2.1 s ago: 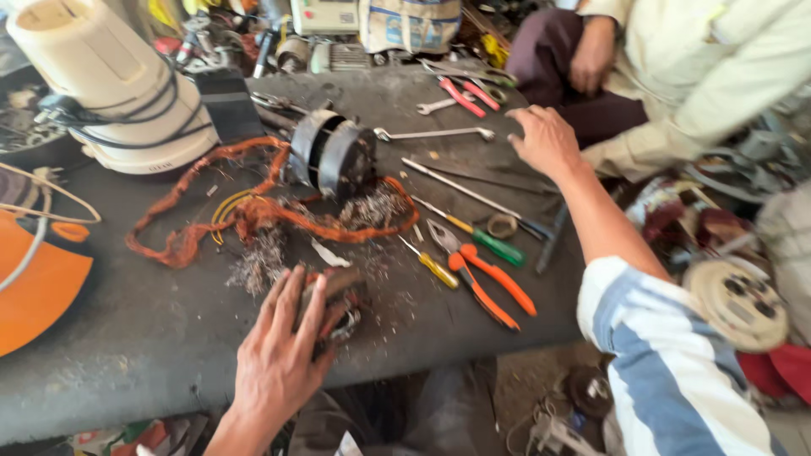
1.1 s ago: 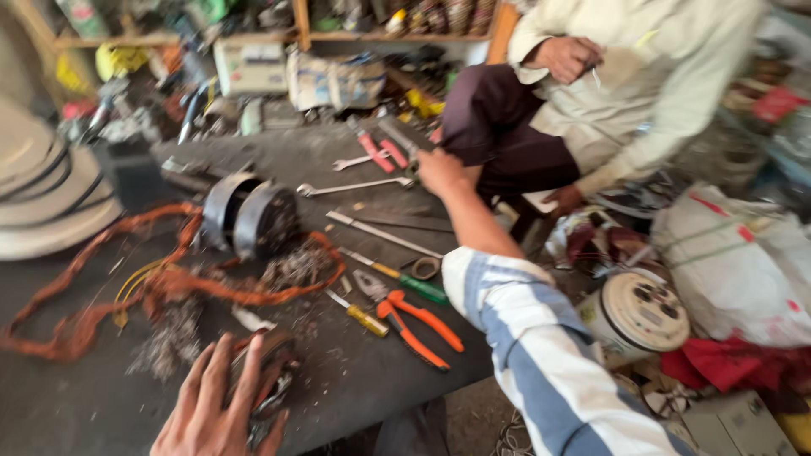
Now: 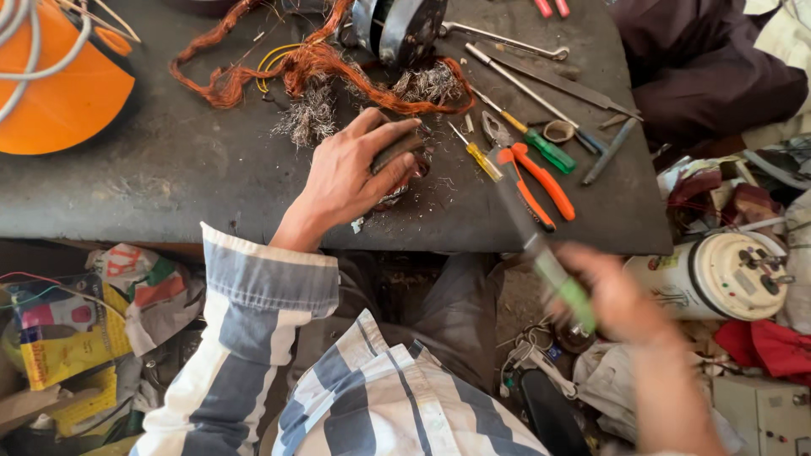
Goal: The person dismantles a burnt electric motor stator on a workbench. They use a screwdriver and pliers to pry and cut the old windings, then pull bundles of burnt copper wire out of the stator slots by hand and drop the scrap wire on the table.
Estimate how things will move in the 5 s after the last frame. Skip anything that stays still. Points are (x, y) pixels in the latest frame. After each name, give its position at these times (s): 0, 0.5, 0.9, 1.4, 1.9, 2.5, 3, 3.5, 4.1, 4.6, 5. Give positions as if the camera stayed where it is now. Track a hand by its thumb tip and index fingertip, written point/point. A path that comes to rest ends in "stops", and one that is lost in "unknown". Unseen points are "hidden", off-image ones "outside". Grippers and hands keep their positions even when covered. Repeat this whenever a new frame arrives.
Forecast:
burnt motor stator: (394, 162) (405, 175) (399, 166) (388, 164) (393, 163) (392, 160) (384, 160) (384, 166) stops
green-handled scissors: (539, 253) (438, 285) (414, 257) (413, 250) (413, 247) (421, 247) (412, 240) (407, 238) stops
left hand: (411, 158)/(414, 117) (425, 186)/(430, 141) (411, 168)/(417, 125) (393, 151)/(397, 113) (400, 158)/(404, 118) (402, 158)/(405, 118) (394, 156)/(398, 119) (391, 160)/(400, 123) stops
right hand: (565, 294)/(533, 263) (450, 313)/(425, 290) (412, 272)/(396, 252) (409, 285)/(406, 250) (409, 266)/(396, 255) (414, 275)/(424, 242) (423, 248)/(398, 254) (424, 239)/(391, 248) (420, 245)/(391, 251) (415, 240)/(393, 251) (400, 257)/(394, 246)

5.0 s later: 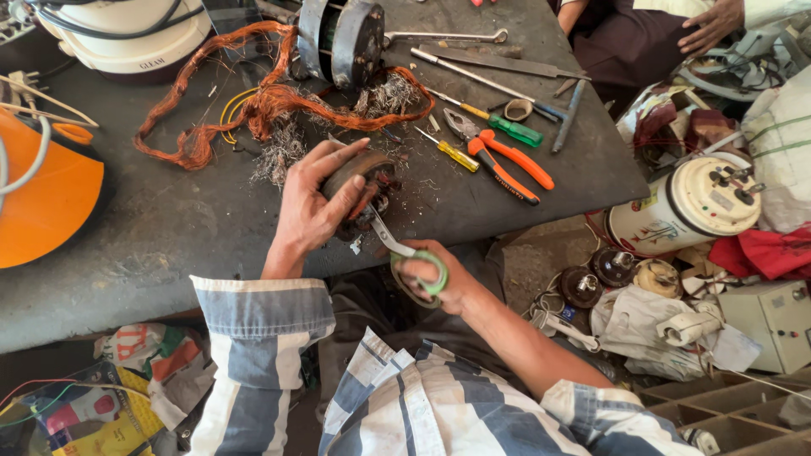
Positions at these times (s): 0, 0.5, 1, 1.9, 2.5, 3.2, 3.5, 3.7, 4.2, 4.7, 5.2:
green-handled scissors: (397, 248) (398, 244) (481, 249) (465, 165) stops
left hand: (364, 179)/(363, 141) (363, 182)/(362, 142) (362, 167)/(360, 136) (370, 156)/(363, 130) (369, 158)/(365, 132) (369, 162)/(365, 133) (366, 166)/(361, 133) (359, 168)/(353, 135) stops
right hand: (398, 264)/(390, 255) (408, 245)/(385, 255) (466, 292)/(477, 230) (377, 224)/(383, 194) (397, 201)/(403, 187) (395, 217)/(392, 193) (375, 229)/(374, 215) (374, 229)/(374, 218) (367, 216)/(374, 207) (368, 216)/(375, 209) (479, 198)/(493, 162)

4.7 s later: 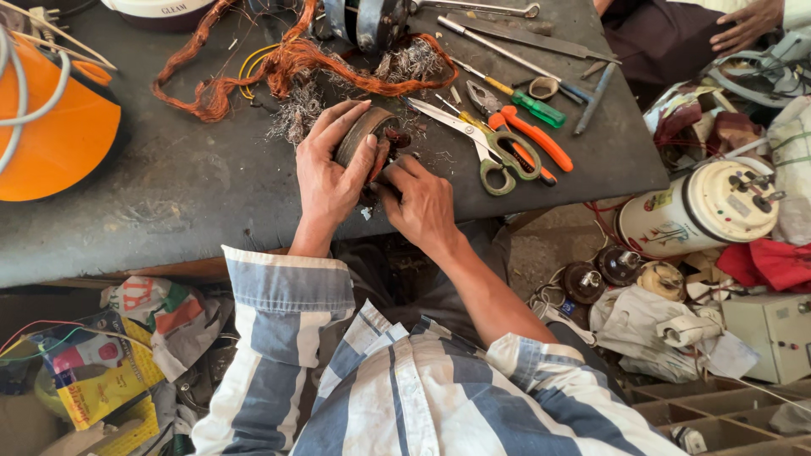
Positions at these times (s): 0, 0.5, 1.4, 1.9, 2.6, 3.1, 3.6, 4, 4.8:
green-handled scissors: (480, 139) (481, 139) (450, 157) stops
orange-handled pliers: (508, 125) (508, 125) (534, 141) (444, 210) (436, 215) (432, 216) (434, 213) (421, 232) (425, 220)
left hand: (372, 137)/(365, 103) (374, 134)/(368, 101) (376, 135)/(372, 102) (397, 147)/(397, 110) (390, 143)/(388, 108) (380, 137)/(376, 104) stops
right hand: (379, 187)/(386, 180) (492, 178)/(510, 141) (551, 172)/(542, 170) (484, 248)/(471, 217) (465, 249)/(460, 227) (453, 253)/(456, 229) (461, 249)/(456, 222) (432, 269)/(423, 262) (443, 260)/(446, 226)

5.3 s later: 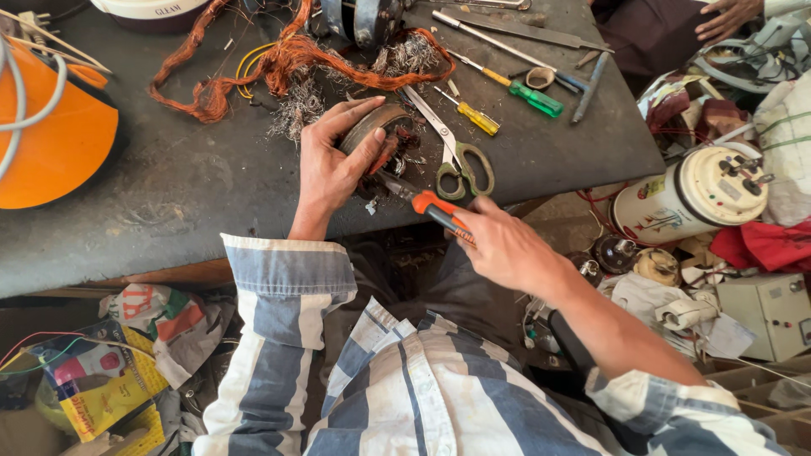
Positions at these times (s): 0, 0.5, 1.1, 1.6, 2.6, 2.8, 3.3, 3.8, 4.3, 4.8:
orange-handled pliers: (431, 208) (420, 221) (435, 210) (419, 230) (433, 216) (433, 219) (422, 230) (419, 223) (427, 232) (457, 265)
left hand: (385, 131)/(380, 98) (384, 133)/(381, 100) (388, 133)/(384, 97) (381, 132)/(376, 97) (399, 137)/(394, 101) (403, 137)/(396, 101) (398, 129)/(391, 93) (382, 133)/(377, 100) (375, 138)/(366, 102) (396, 141)/(388, 85)
right hand: (462, 241)/(454, 225) (441, 255)/(429, 248) (465, 249)/(454, 218) (433, 266)/(425, 260) (459, 255)/(455, 224) (462, 259)/(455, 231) (428, 272)/(429, 261) (426, 261)/(422, 252) (441, 272)/(437, 268) (473, 304)/(468, 297)

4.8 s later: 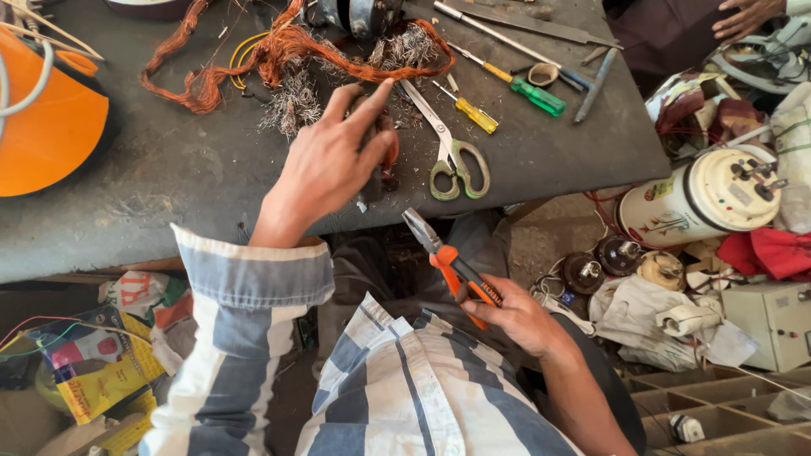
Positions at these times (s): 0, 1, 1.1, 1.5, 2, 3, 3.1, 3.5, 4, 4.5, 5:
orange-handled pliers: (451, 265) (407, 231) (405, 225) (397, 210) (407, 217) (415, 228) (416, 231) (414, 239) (428, 259) (427, 227) (390, 218)
left hand: (389, 138)/(383, 80) (413, 110)/(358, 117) (413, 111)/(362, 118) (414, 112)/(365, 124) (403, 112)/(350, 126) (411, 114)/(360, 124) (411, 115)/(361, 126) (402, 106)/(349, 116) (401, 114)/(348, 127) (404, 119)/(351, 124) (406, 121)/(353, 124)
right hand: (465, 305)/(461, 298) (455, 283)/(440, 265) (452, 273)/(436, 258) (430, 258)/(421, 245) (435, 270)/(429, 230) (457, 283)/(439, 262) (449, 291)/(423, 265) (428, 286)/(428, 256) (470, 312)/(435, 275) (496, 278)/(467, 267) (432, 258)/(412, 251)

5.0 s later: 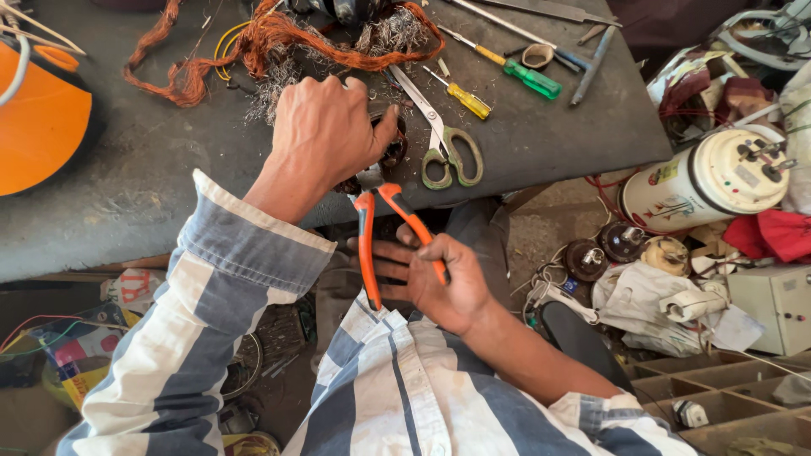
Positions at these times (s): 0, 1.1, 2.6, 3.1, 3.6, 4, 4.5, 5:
burnt motor stator: (364, 146) (362, 145) (353, 145) (352, 150) (336, 162) (337, 158) (334, 156) (323, 156)
orange-handled pliers: (381, 210) (404, 229) (402, 244) (411, 277) (459, 288) (529, 122) (517, 120) (517, 120)
tuft of burnt wire: hidden hidden (365, 188) (364, 226) (374, 226) (374, 226) (376, 220) (375, 229)
left hand: (396, 110)/(342, 114) (389, 102)/(339, 104) (364, 93)/(337, 95) (356, 114)/(337, 79) (327, 144)/(305, 109) (330, 134)/(309, 103) (327, 138)/(303, 106) (303, 130)/(281, 102)
right hand: (425, 250)/(405, 243) (422, 286)/(413, 254) (407, 277)/(397, 261) (429, 319)/(413, 287) (469, 339)/(454, 276) (527, 165)/(540, 133) (365, 234)/(381, 199) (369, 244)/(396, 231)

